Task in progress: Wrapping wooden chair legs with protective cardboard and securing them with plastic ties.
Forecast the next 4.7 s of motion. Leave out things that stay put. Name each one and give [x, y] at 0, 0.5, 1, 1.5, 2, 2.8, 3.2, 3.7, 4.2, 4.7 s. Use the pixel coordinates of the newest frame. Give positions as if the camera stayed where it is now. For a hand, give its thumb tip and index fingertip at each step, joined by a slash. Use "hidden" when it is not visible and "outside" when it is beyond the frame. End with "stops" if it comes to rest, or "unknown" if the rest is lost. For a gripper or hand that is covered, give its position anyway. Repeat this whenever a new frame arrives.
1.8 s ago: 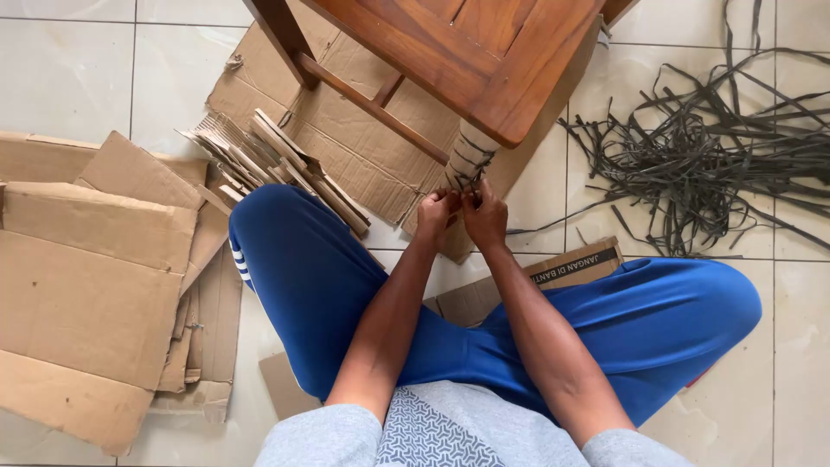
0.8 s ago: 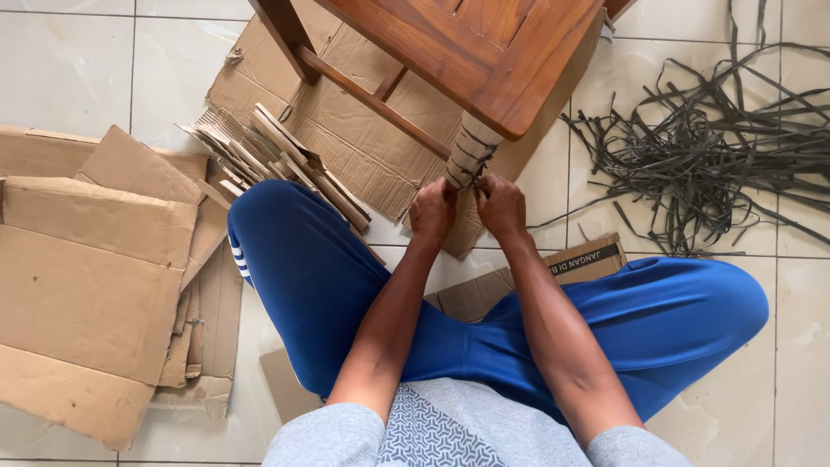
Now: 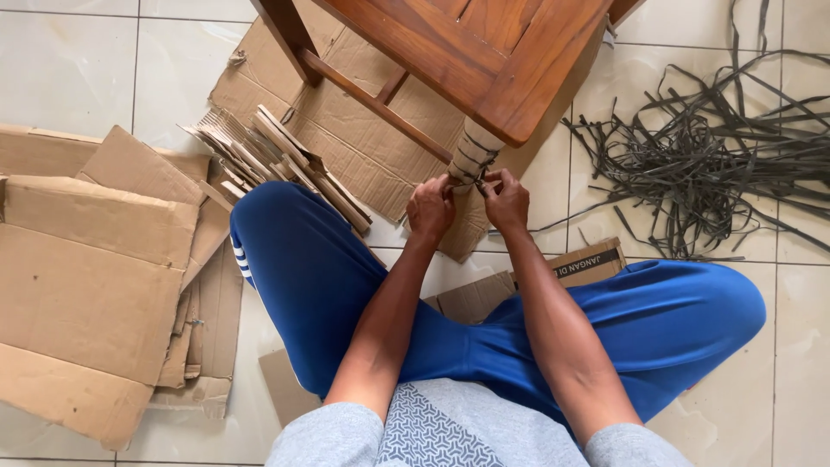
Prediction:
left hand: [446, 200]/[449, 184] [451, 202]/[452, 196] [459, 195]/[456, 195] stops
right hand: [484, 187]/[486, 181] [470, 194]/[471, 188] stops

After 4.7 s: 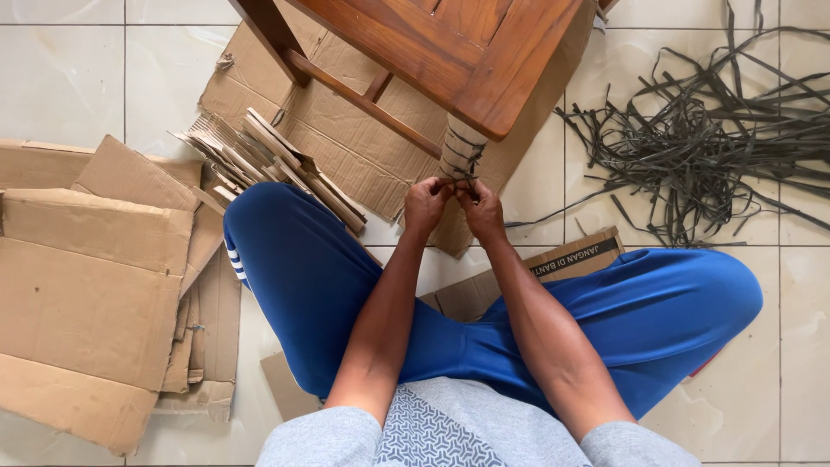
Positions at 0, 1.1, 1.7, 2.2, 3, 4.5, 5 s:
black plastic tie: hidden hidden hidden hidden [627, 189] [484, 200] [487, 172]
left hand: [451, 191]/[451, 185] [441, 180]/[441, 178] [448, 185]/[443, 178] [457, 183]/[446, 180] [504, 224]/[500, 220] [484, 203]/[488, 209] [446, 178]/[441, 174]
right hand: [458, 192]/[456, 187] [468, 196]/[466, 190] [458, 199]/[459, 199] [468, 209]/[466, 205] [588, 198]/[595, 193] [492, 202]/[490, 198] [536, 178]/[534, 184]

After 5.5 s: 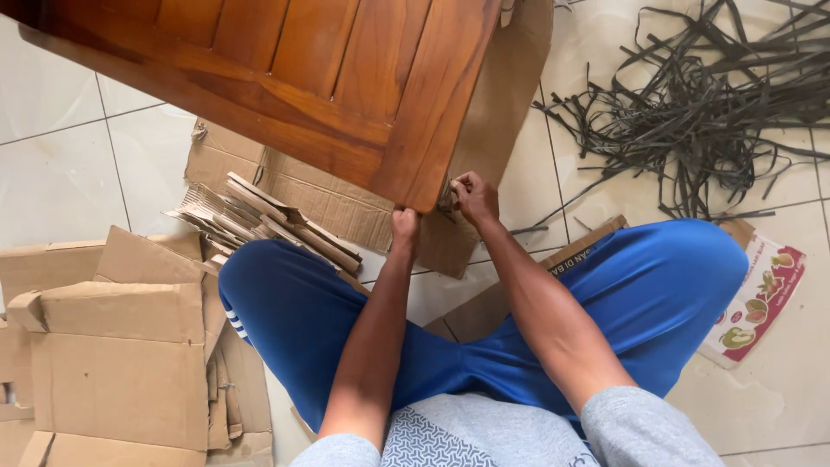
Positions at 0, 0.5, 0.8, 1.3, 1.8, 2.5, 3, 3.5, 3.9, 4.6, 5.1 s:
black plastic tie: [447, 198] [447, 199] [448, 201] [444, 202] [433, 218] [426, 226] [427, 224] [422, 229] [427, 219] stops
left hand: [413, 211]/[419, 212] [418, 205]/[416, 210] [417, 208]/[411, 213] [417, 217]/[412, 218] [422, 223]/[421, 220] [428, 223]/[420, 220] [428, 225]/[422, 221] [421, 234]/[420, 233] [415, 217]/[420, 218] [421, 228]/[424, 217] [398, 236]/[408, 239]
right hand: [455, 184]/[454, 186] [455, 195]/[450, 196] [458, 201]/[443, 193] [460, 202]/[454, 194] [442, 232]/[443, 229] [436, 243]/[428, 239] [428, 239]/[426, 229] [438, 240]/[425, 231] [427, 234]/[424, 229] [427, 229]/[429, 225] [433, 230]/[438, 235]

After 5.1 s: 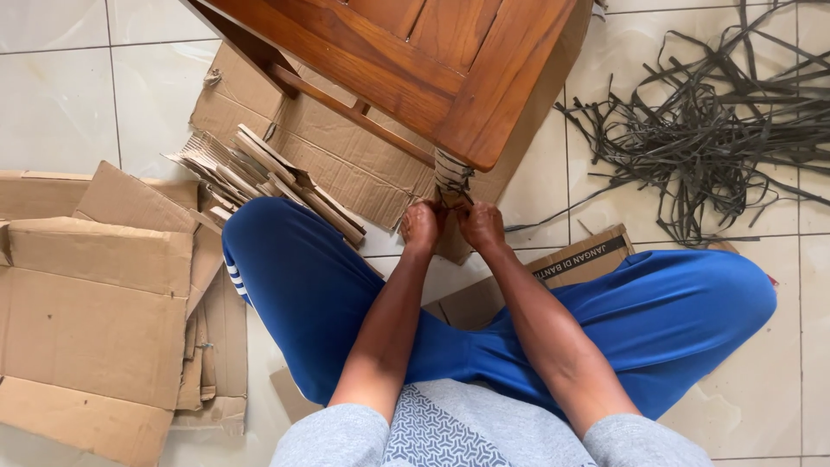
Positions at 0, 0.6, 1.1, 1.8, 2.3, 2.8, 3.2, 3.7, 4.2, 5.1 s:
left hand: [423, 212]/[431, 217] [438, 205]/[432, 209] [433, 203]/[428, 207] [456, 209]/[451, 210] [445, 198]/[442, 197] [449, 196]/[446, 196] [446, 195]/[442, 197] [443, 195]/[439, 195] [424, 184]/[428, 184] [450, 192]/[447, 190]
right hand: [460, 210]/[464, 216] [477, 198]/[475, 193] [471, 209]/[468, 204] [453, 204]/[457, 208] [452, 203]/[455, 206] [457, 198]/[460, 199] [453, 200]/[451, 199] [451, 205]/[453, 203] [464, 205]/[465, 207] [466, 216]/[466, 216]

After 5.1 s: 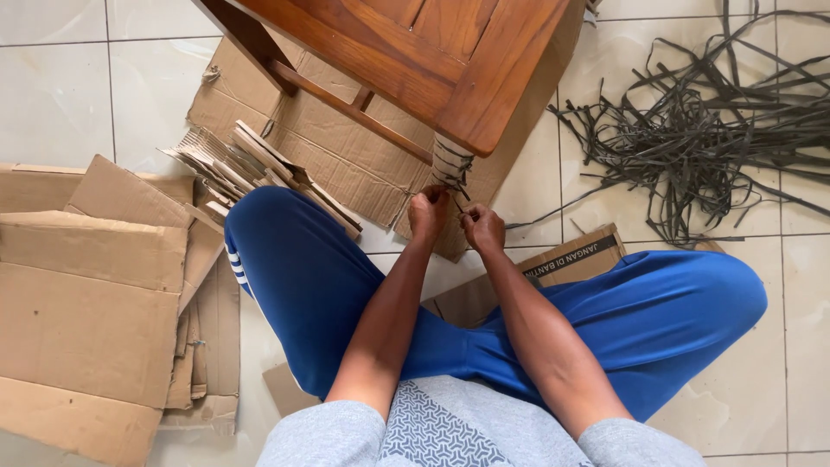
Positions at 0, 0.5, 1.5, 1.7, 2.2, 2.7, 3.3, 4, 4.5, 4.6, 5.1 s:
wooden chair: [415, 48] [415, 48] [389, 7] [385, 5] outside outside outside outside [346, 11] [322, 26] [322, 26]
black plastic tie: [451, 189] [451, 192] [467, 165] stops
bundle of folded cardboard strips: [259, 171] [259, 171] [259, 171] [259, 171] [259, 171] [259, 171] [259, 171] [259, 171] [315, 216] [321, 216] [264, 250]
left hand: [449, 193]/[445, 191] [439, 189]/[435, 192] [259, 37]/[271, 16] [226, 15]/outside outside outside outside [289, 80]/[304, 75] [405, 253]/[403, 208] [389, 255]/[393, 220] [323, 276]/[321, 250]
right hand: [463, 217]/[464, 217] [473, 220]/[472, 215] [479, 124]/[547, 69] [474, 134]/[545, 71] [402, 55]/outside [428, 59]/outside [479, 53]/outside outside [602, 30]/outside [595, 85]/[564, 101] [506, 136]/[498, 141]

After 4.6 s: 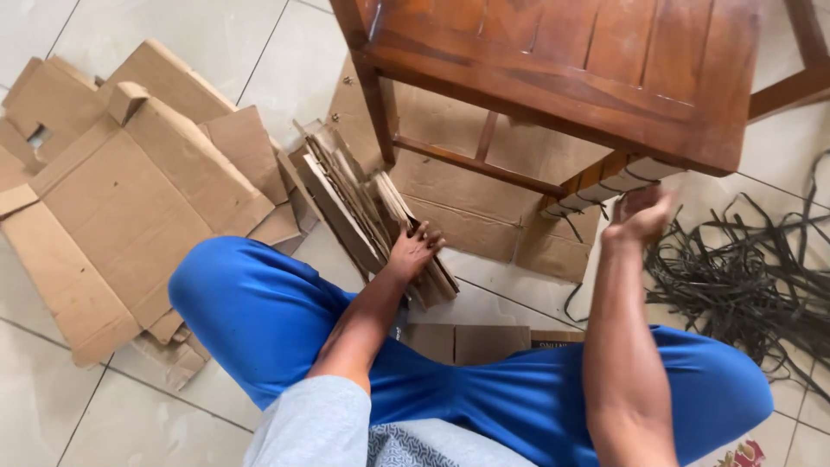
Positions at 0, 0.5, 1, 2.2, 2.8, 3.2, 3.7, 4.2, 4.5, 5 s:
bundle of folded cardboard strips: [373, 213] [306, 218] [241, 227] [216, 234] [201, 250] [201, 264] [224, 237] stops
folded cardboard strip: hidden hidden hidden [271, 232] [289, 228] [272, 223] [405, 227] [438, 192] [449, 193] [449, 177]
left hand: [425, 268]/[444, 239] [357, 260]/[367, 237] [304, 263]/[306, 258] [276, 243]/[265, 236] [287, 254]/[274, 245] [272, 242]/[255, 233] [403, 235]/[405, 222] [434, 218]/[432, 200] [435, 178]/[416, 174] [423, 157]/[396, 167]
right hand: [685, 193]/[654, 195] [580, 210]/[570, 212] [483, 213]/[482, 217] [386, 249]/[385, 239] [354, 260]/[350, 244] [343, 280]/[352, 277] [411, 217]/[404, 214] [452, 237]/[460, 209] [478, 223]/[484, 187] [492, 206]/[498, 183]

